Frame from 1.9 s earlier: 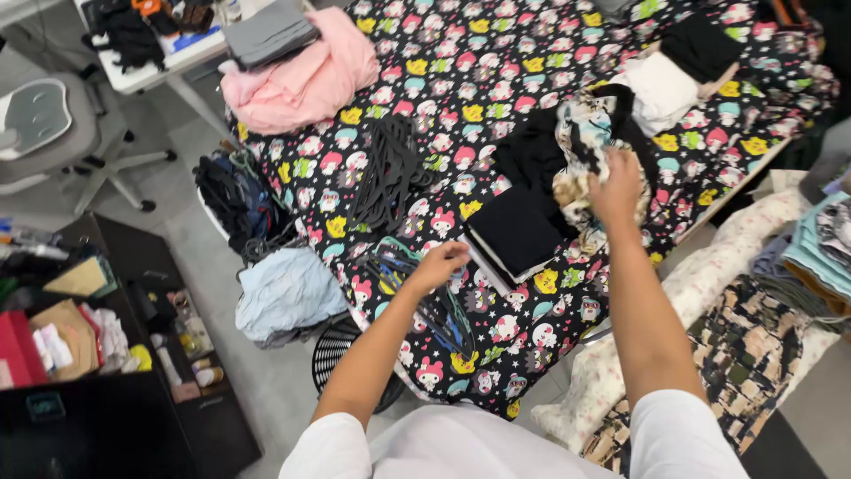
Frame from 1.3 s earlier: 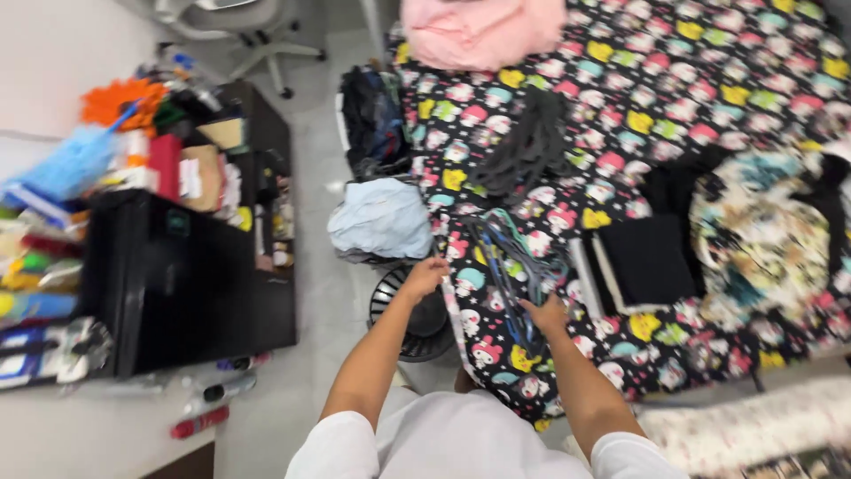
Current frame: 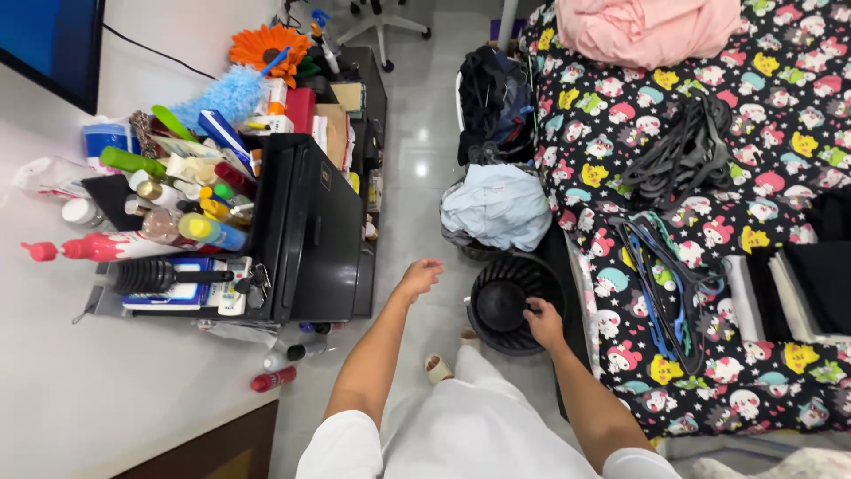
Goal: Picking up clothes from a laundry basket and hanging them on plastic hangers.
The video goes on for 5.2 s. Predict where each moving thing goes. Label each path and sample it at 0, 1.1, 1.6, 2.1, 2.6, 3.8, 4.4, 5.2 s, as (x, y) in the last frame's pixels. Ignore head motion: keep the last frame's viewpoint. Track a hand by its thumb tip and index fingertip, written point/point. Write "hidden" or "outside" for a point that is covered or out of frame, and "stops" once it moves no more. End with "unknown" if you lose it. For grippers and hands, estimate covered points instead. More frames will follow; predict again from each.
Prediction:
light blue shirt: (496, 206) (496, 206) (496, 206) (496, 206) (492, 214) (433, 309) (438, 343) (468, 323)
dark plastic hanger: hidden hidden hidden hidden hidden (417, 222) (481, 290) (504, 303)
left hand: (443, 268)/(442, 264) (433, 204)/(433, 204) (435, 208)/(436, 206) (429, 207)/(430, 206) (451, 204)/(452, 203) (441, 233)/(443, 231) (497, 283)/(505, 291) (488, 291)/(485, 285)
right hand: (524, 310)/(530, 296) (456, 210)/(470, 196) (454, 196)/(477, 199) (463, 202)/(467, 207) (516, 213)/(517, 202) (479, 309)/(485, 272) (558, 309)/(558, 287) (573, 316)/(557, 306)

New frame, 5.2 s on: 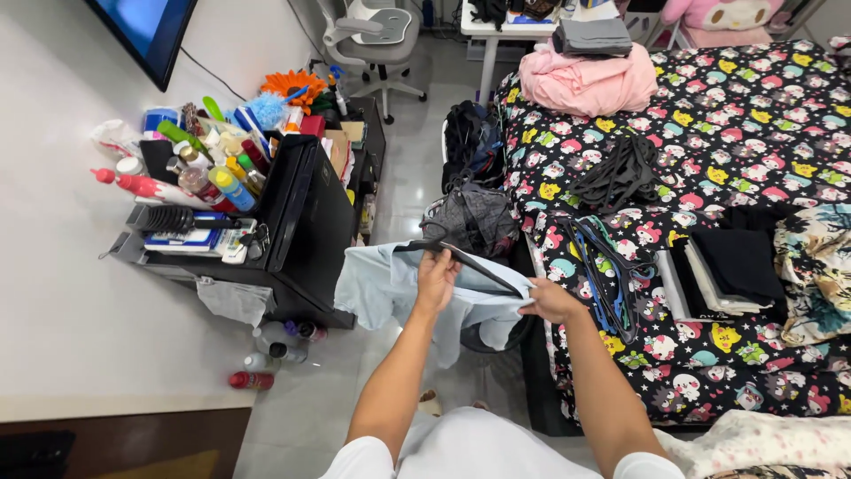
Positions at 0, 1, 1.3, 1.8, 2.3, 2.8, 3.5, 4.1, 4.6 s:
light blue shirt: (432, 295) (534, 307) (547, 307) (581, 282) (614, 341) (817, 364) outside stops
dark plastic hanger: (459, 262) (447, 324) (424, 283) (500, 304) (611, 290) (633, 260) (645, 282) (657, 293) (661, 289)
left hand: (446, 250)/(444, 246) (443, 296)/(454, 312) (436, 267)/(433, 278) (522, 302)/(524, 287) (621, 318)/(633, 305) (674, 272)/(666, 264) (684, 258)/(676, 257) (585, 260)/(576, 258) (532, 269)/(527, 268)
right hand: (524, 293)/(511, 285) (589, 272)/(581, 264) (575, 270)/(567, 263) (688, 255)/(658, 234) (603, 340)/(621, 330) outside (677, 292)/(675, 287) (661, 304)/(687, 301) (571, 277)/(579, 264)

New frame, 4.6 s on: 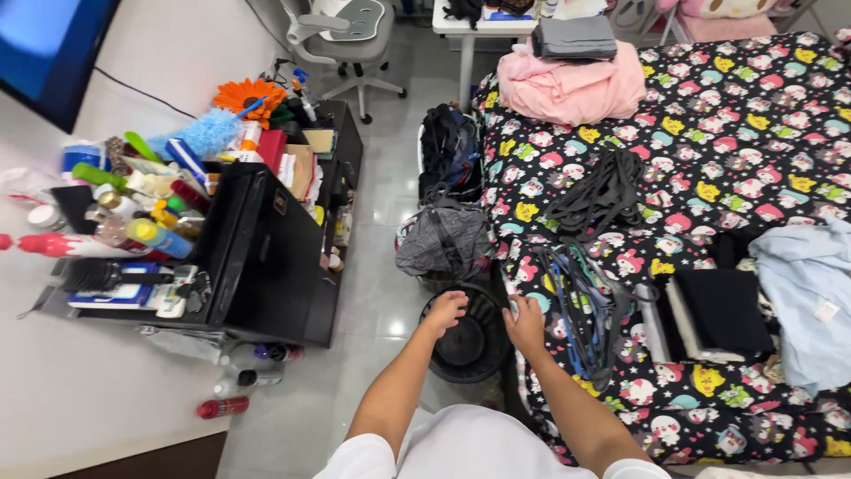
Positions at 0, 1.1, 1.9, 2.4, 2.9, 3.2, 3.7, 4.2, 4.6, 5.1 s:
grey plaid shorts: (445, 239) (445, 239) (442, 249) (453, 252) (437, 252) (427, 231) (390, 237) (370, 284) (357, 310) (367, 300)
dark plastic hanger: hidden hidden hidden hidden hidden (402, 191) (358, 183) (347, 232) (328, 269) (336, 277)
left hand: (467, 298)/(465, 294) (385, 246)/(385, 245) (388, 217)/(389, 216) (382, 225)/(384, 226) (386, 215)/(387, 216) (392, 216)/(385, 193) (356, 193)/(351, 194) (311, 248)/(309, 238) (291, 284)/(288, 280) (289, 287)/(284, 274)
right hand: (504, 309)/(512, 294) (437, 270)/(440, 262) (428, 217)/(437, 208) (427, 219)/(437, 207) (441, 227)/(440, 219) (423, 201)/(423, 192) (388, 202)/(401, 161) (402, 223)/(403, 210) (397, 272)/(398, 252) (421, 293)/(403, 276)

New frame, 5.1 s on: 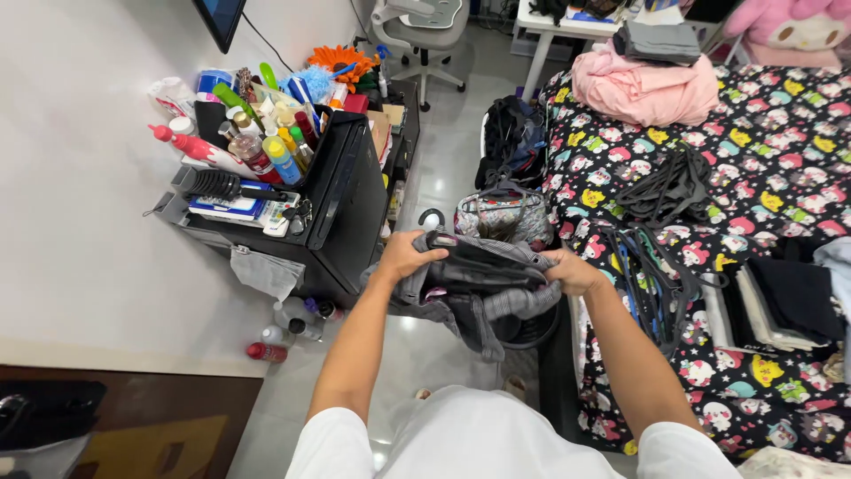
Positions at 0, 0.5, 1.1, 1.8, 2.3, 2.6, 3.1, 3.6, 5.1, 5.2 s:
grey plaid shorts: (472, 282) (449, 281) (509, 260) (532, 294) (556, 322) (564, 304) (549, 293) (558, 303) (597, 296) (609, 302)
dark plastic hanger: (472, 253) (519, 281) (537, 258) (551, 303) (599, 304) (651, 299) (726, 301) (683, 304) (722, 286) (722, 286)
left hand: (445, 254)/(431, 243) (491, 255)/(480, 242) (472, 260)/(456, 231) (543, 261)/(555, 242) (586, 258)/(585, 252) (615, 264)/(607, 257) (567, 248)/(556, 248) (592, 265)/(583, 268) (711, 255)/(711, 265) (756, 262)/(760, 270)
right hand: (544, 277)/(526, 260) (566, 241)/(546, 236) (537, 247)/(540, 240) (577, 264)/(578, 259) (637, 285)/(640, 291) (660, 296)/(660, 310) (727, 316)/(723, 313) (671, 321)/(695, 320) (640, 311)/(653, 295) (681, 304)/(680, 296)

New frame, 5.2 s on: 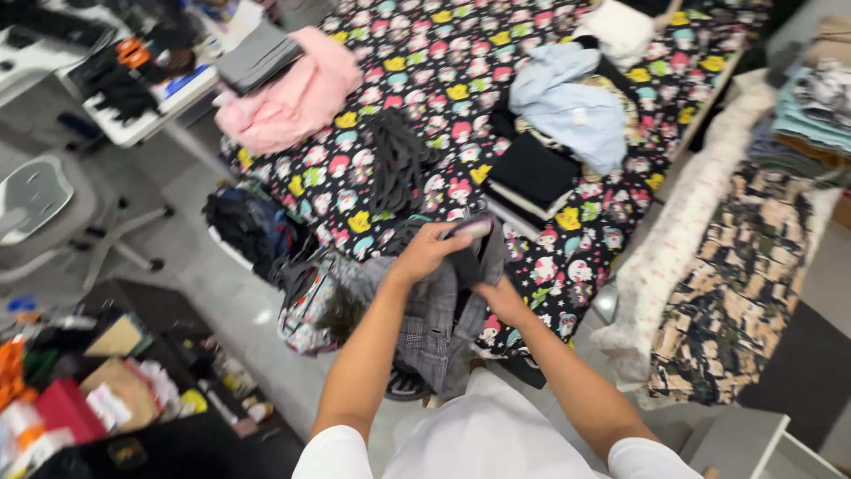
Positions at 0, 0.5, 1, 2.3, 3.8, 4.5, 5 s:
grey plaid shorts: (439, 306) (594, 67) (563, 109) stops
left hand: (473, 253)/(482, 245) (567, 118)/(547, 57) (498, 194)/(489, 172) (321, 378)/(308, 370) (240, 355)/(235, 350) (235, 359)/(230, 353) (238, 349)/(233, 341)
right hand: (473, 286)/(468, 276) (640, 66)/(648, 46) (601, 151)/(615, 139) (349, 314)/(342, 310) (283, 315)/(288, 305) (287, 307)/(290, 314) (290, 313)/(295, 315)

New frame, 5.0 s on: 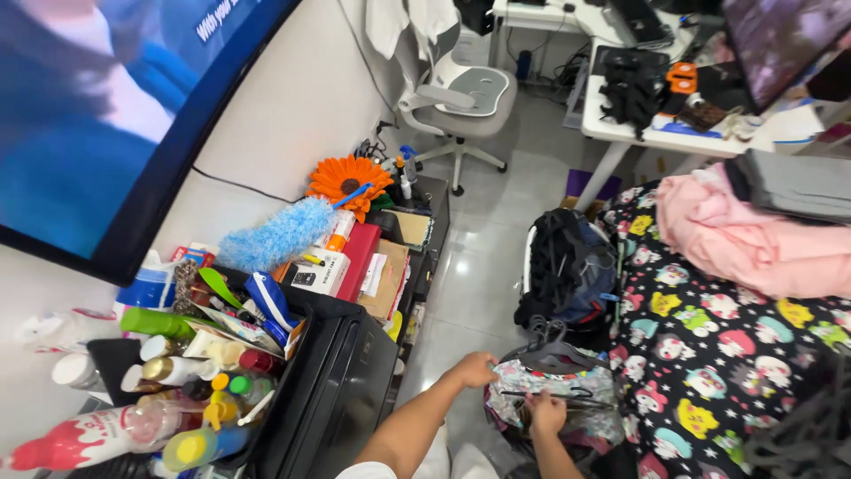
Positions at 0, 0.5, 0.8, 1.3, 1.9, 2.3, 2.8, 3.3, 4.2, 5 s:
olive green top: (558, 423) (543, 416) outside outside outside outside outside outside outside outside
dark plastic hanger: (552, 398) (543, 377) (514, 449) outside outside outside outside outside outside outside
left hand: (499, 379)/(497, 362) (521, 391)/(519, 376) outside/(485, 453) outside outside outside outside outside outside outside
right hand: (544, 385)/(544, 391) (508, 407)/(508, 398) (534, 452)/(560, 433) outside outside outside outside outside outside unknown

